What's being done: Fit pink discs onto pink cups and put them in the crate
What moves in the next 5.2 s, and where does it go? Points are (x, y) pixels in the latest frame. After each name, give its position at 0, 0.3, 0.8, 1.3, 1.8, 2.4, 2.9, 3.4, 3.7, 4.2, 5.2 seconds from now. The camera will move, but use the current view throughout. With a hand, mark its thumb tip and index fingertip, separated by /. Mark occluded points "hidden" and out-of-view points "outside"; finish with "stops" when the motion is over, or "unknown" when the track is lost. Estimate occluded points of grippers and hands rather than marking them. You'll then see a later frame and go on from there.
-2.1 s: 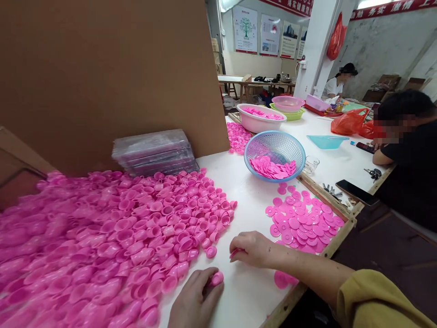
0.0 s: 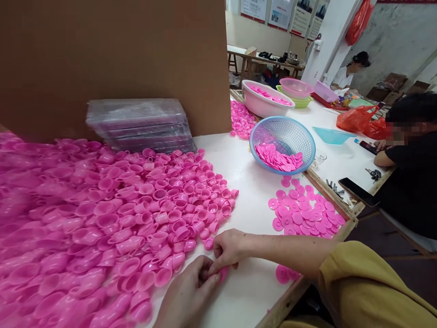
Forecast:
pink cup: hidden hidden hidden (217, 281) (216, 281) outside hidden hidden hidden hidden hidden
pink disc: (223, 272) (221, 276) (219, 274) (220, 273) (219, 272) outside hidden hidden hidden hidden hidden
pink cup: hidden hidden hidden hidden hidden hidden hidden (212, 301) (224, 293) (221, 300) (212, 294)
pink disc: hidden hidden hidden hidden hidden hidden (264, 237) (258, 254) (239, 277) (223, 296) (216, 290)
left hand: (218, 272)/(212, 278) (217, 275)/(218, 271) (226, 277)/(221, 260) (224, 280)/(222, 274) (223, 280)/(220, 268) outside outside (212, 305)/(209, 289) (226, 296)/(226, 283) (229, 297)/(226, 290) (221, 290)/(215, 291)
right hand: (212, 279)/(222, 267) (210, 279)/(221, 264) (213, 271)/(219, 261) (273, 195)/(274, 189) (277, 206)/(276, 197) (262, 235)/(257, 229) (262, 238)/(264, 238) (255, 253)/(254, 247) (234, 279)/(243, 272) (216, 297)/(227, 286) (213, 301)/(225, 289)

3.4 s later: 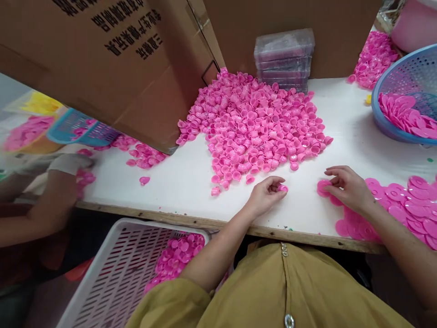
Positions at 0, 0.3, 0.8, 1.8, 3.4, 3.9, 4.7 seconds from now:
pink disc: (326, 186) (305, 189) (289, 193) (287, 186) hidden hidden hidden
pink cup: hidden hidden hidden hidden hidden (251, 180) (289, 192)
pink disc: hidden hidden hidden hidden (327, 189) (312, 187) (292, 191)
left hand: (283, 191)/(283, 183) (291, 195)/(293, 189) (293, 197)/(292, 192) (291, 188)/(285, 187) unknown
right hand: (325, 183)/(325, 181) (301, 187)/(308, 189) (285, 190)/(293, 190) (283, 190)/(293, 190) (324, 191)/(325, 186) (310, 185)/(311, 183) (288, 188)/(297, 189)

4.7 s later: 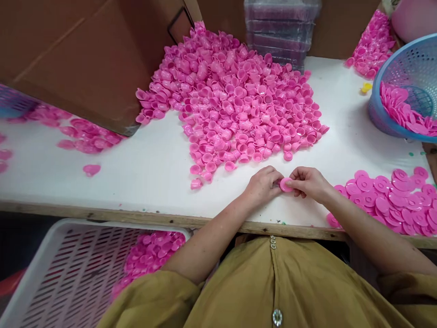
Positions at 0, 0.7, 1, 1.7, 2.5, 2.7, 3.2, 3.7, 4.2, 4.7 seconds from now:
pink cup: hidden hidden hidden (302, 168) (287, 179) (285, 185) (305, 186) (306, 187) (296, 188) hidden
pink disc: hidden hidden hidden hidden hidden hidden (328, 192) (330, 189) (301, 187) (299, 183)
pink cup: hidden hidden hidden (292, 174) (277, 188) (272, 186) (290, 184) hidden hidden hidden
right hand: (282, 182)/(291, 183) (280, 182)/(289, 179) (303, 170)/(306, 170) (308, 169)/(303, 168) (291, 181)/(292, 179) (288, 183)/(286, 182) (332, 186)/(327, 183) (330, 187)/(328, 185) (297, 185)/(304, 184) (295, 185)/(303, 183)

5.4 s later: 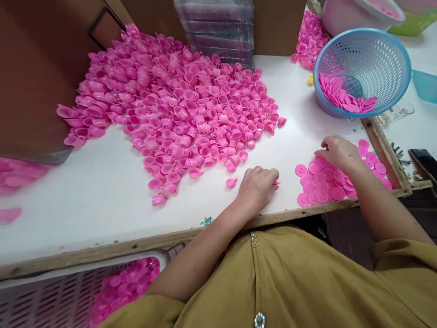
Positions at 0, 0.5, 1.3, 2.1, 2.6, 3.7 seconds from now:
pink disc: hidden (293, 153) (258, 180) (256, 180) hidden hidden
pink cup: (231, 183) (231, 183) (231, 183) (231, 183) (231, 183) (243, 184)
pink disc: hidden hidden hidden hidden (309, 154) (245, 181)
left hand: (271, 183)/(271, 182) (145, 243)/(144, 240) (266, 182)/(260, 183) (262, 183)/(260, 181) (100, 287)/(100, 278) (249, 183)/(246, 182)
right hand: (315, 151)/(320, 149) (291, 154)/(297, 153) (251, 180)/(262, 177) (251, 182)/(262, 176) (305, 157)/(312, 154) (239, 182)/(250, 177)

